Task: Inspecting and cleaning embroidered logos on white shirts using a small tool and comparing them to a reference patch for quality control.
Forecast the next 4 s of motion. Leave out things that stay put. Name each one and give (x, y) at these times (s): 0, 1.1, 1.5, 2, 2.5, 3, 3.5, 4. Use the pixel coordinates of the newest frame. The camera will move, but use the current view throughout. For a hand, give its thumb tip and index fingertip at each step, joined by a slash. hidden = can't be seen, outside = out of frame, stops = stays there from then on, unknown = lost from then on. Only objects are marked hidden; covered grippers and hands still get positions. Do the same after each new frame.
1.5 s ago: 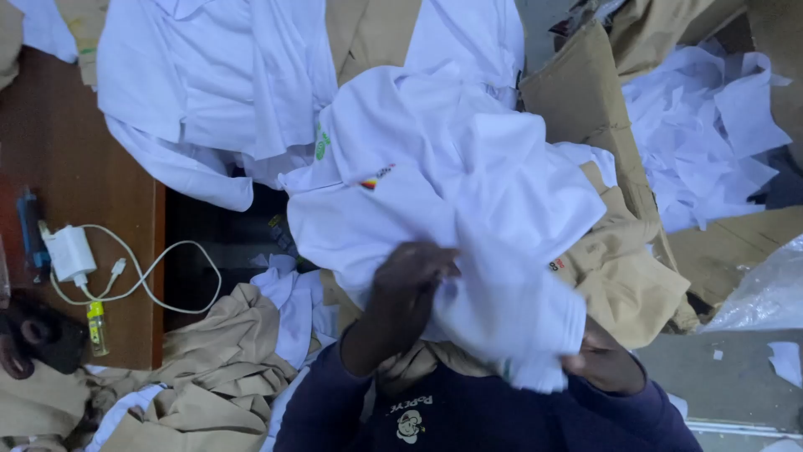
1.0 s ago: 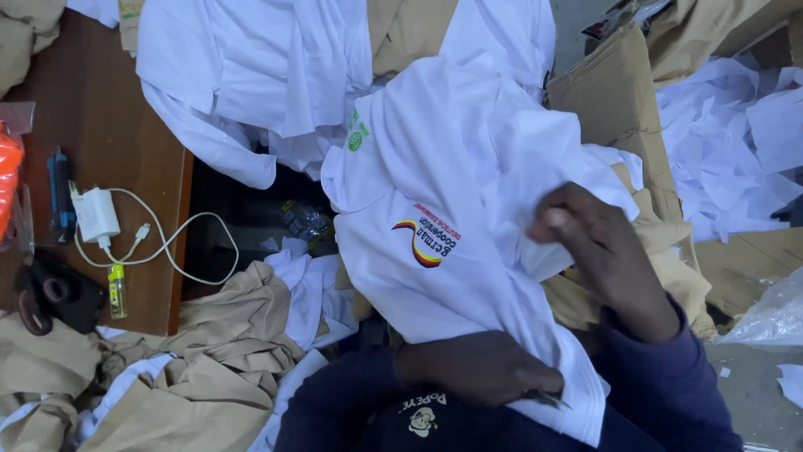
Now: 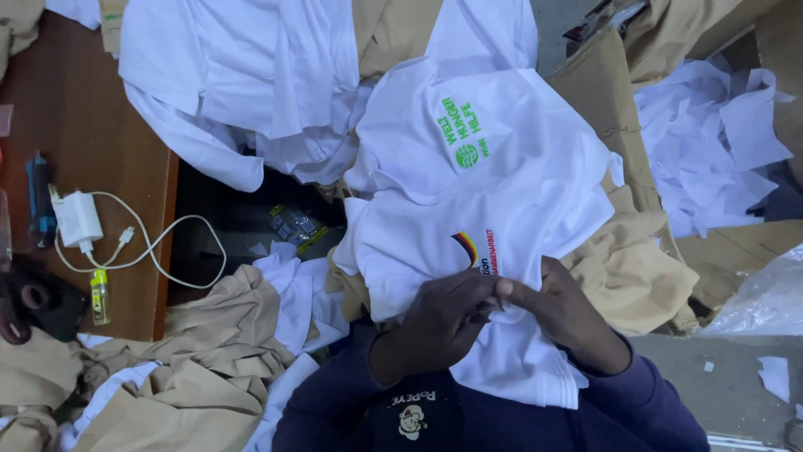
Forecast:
small thread snips: (477, 314) (434, 262) (441, 266) (450, 271) (459, 276) (438, 259) (467, 267) (449, 264)
left hand: (487, 306)/(502, 296) (460, 245)/(458, 227) (456, 238)/(460, 243) (466, 272)/(461, 257) (466, 260)/(469, 259) (475, 285)/(453, 236) (471, 272)/(472, 249) (476, 286)/(458, 236)
right hand: (498, 283)/(500, 302) (498, 267)/(494, 234) (498, 269)/(492, 231) (509, 268)/(504, 231) (487, 280)/(493, 239) (506, 242)/(520, 208) (501, 250)/(516, 232) (522, 252)/(522, 219)

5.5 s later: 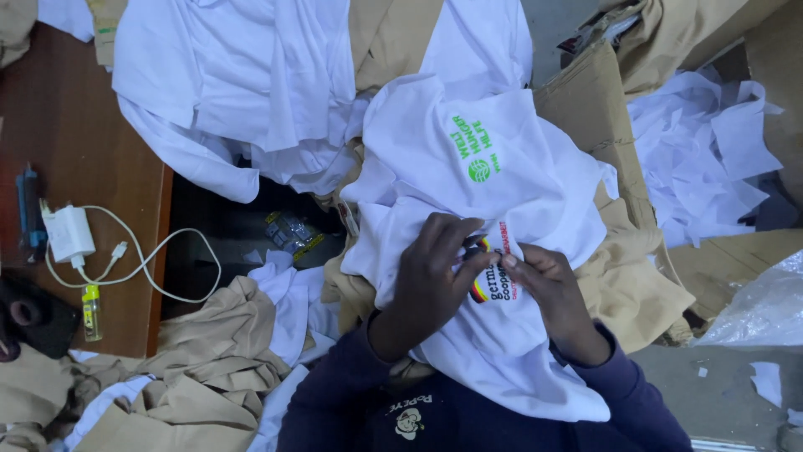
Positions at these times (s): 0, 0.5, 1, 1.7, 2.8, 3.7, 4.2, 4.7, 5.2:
small thread snips: (467, 254) (479, 296) (466, 270) (477, 279) (476, 281) (478, 277) (472, 331) (432, 284) (380, 248)
left hand: (495, 251)/(482, 222) (487, 308)/(486, 262) (477, 287)/(493, 264) (477, 290)/(495, 267) (480, 288)/(492, 278) (475, 287)/(489, 265) (476, 339)/(476, 305) (473, 297)/(462, 275) (424, 236)/(418, 227)
right hand: (505, 256)/(501, 276) (538, 264)/(539, 295) (527, 275)/(514, 290) (527, 275)/(522, 292) (523, 278)/(518, 294) (526, 279)/(521, 300) (558, 285)/(544, 300) (477, 353)/(473, 285) (540, 308)/(550, 266)

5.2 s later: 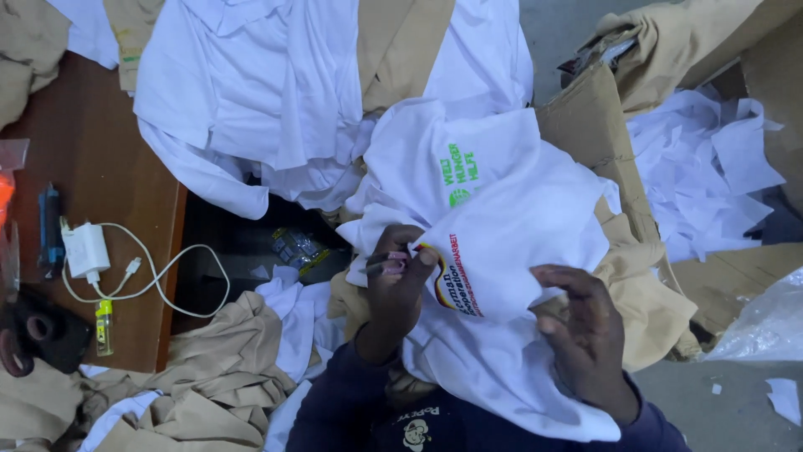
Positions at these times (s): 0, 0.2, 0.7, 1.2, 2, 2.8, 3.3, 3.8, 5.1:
small thread snips: (386, 262) (426, 273) (441, 274) (442, 271) (490, 358) (471, 308) (471, 307) (473, 307) (484, 305)
left hand: (429, 250)/(424, 242) (470, 266)/(463, 259) (476, 285)/(444, 231) (480, 276)/(446, 245) (510, 327)/(517, 292) (481, 323)/(484, 288) (478, 322)/(484, 287) (482, 321)/(489, 283) (480, 314)/(492, 294)
right hand: (543, 321)/(553, 279) (477, 332)/(478, 275) (515, 295)/(510, 298) (505, 310)/(505, 268) (517, 313)/(528, 270) (510, 278)/(497, 284) (509, 279)/(503, 282) (509, 280)/(502, 283) (507, 279)/(507, 288)

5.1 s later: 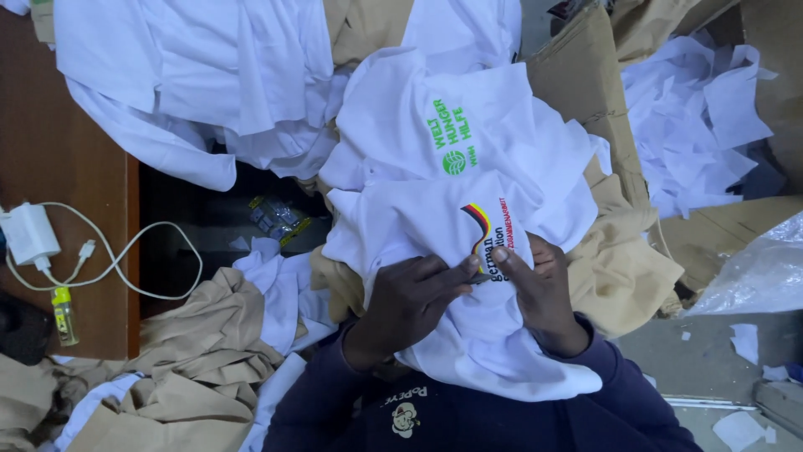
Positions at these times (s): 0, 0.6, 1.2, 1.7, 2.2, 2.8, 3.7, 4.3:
small thread snips: (472, 277) (474, 279) (472, 279) (471, 279) (472, 275) (489, 289) (493, 277) (501, 285)
left hand: (467, 288)/(480, 266) (466, 289)/(478, 260) (466, 294)/(475, 260) (465, 293)/(476, 259) (467, 284)/(481, 260) (485, 296)/(492, 262) (489, 286)/(492, 252) (496, 298)/(505, 262)
right hand: (496, 248)/(495, 258) (498, 251)/(498, 261) (508, 252)/(495, 270) (509, 254)/(495, 270) (509, 253)/(495, 268) (532, 255)/(507, 276) (531, 258)/(496, 258) (539, 251)/(513, 269)

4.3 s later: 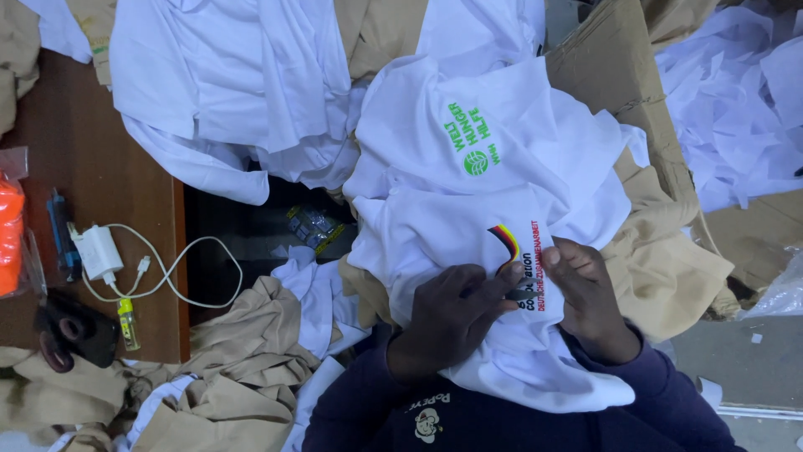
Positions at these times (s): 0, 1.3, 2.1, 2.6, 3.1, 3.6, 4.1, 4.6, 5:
small thread snips: (517, 291) (514, 284) (502, 285) (502, 284) (503, 278) (502, 294) (514, 384) hidden hidden
left hand: (512, 304)/(520, 268) (512, 288)/(518, 266) (497, 295)/(502, 261) (502, 292)/(505, 262) (494, 287)/(502, 252) (502, 305)/(506, 273) (515, 399)/(541, 384) (496, 301)/(527, 267) (449, 252)/(450, 209)
right hand: (558, 255)/(533, 274) (545, 252)/(532, 284) (546, 256)/(537, 277) (538, 259)/(530, 274) (540, 256)/(545, 280) (552, 238)/(548, 273) (595, 243)/(545, 256) (582, 260)/(545, 236) (554, 253)/(535, 237)

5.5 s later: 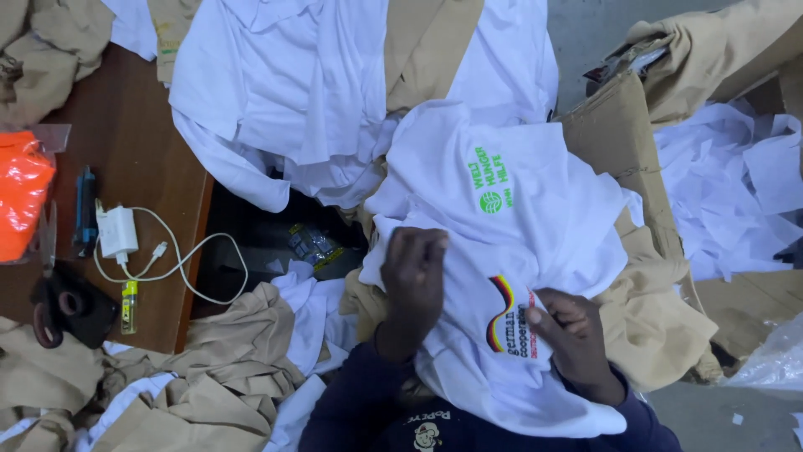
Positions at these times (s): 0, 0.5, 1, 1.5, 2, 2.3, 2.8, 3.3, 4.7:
white polo shirt with embroidered logos: (496, 257) (501, 260) (503, 273) (515, 273) (524, 290) (522, 291) (521, 285) (523, 279) (527, 278)
small thread snips: hidden hidden hidden hidden (449, 303) (461, 316) (498, 289) (509, 288) (510, 297)
left hand: (438, 240)/(443, 237) (367, 248)/(382, 235) (503, 369)/(533, 364) (427, 208)/(451, 209) (461, 279)/(467, 283) (469, 282)/(489, 283) (495, 294)/(496, 254) (504, 291)/(506, 268) (501, 309)/(507, 272)
right hand: (529, 309)/(520, 317) (640, 256)/(626, 281) (556, 309)/(541, 289) (543, 314)/(538, 292) (552, 259)/(589, 238) (520, 357)/(525, 313) (547, 289)/(547, 247) (539, 295)/(539, 268) (544, 298)/(542, 270)

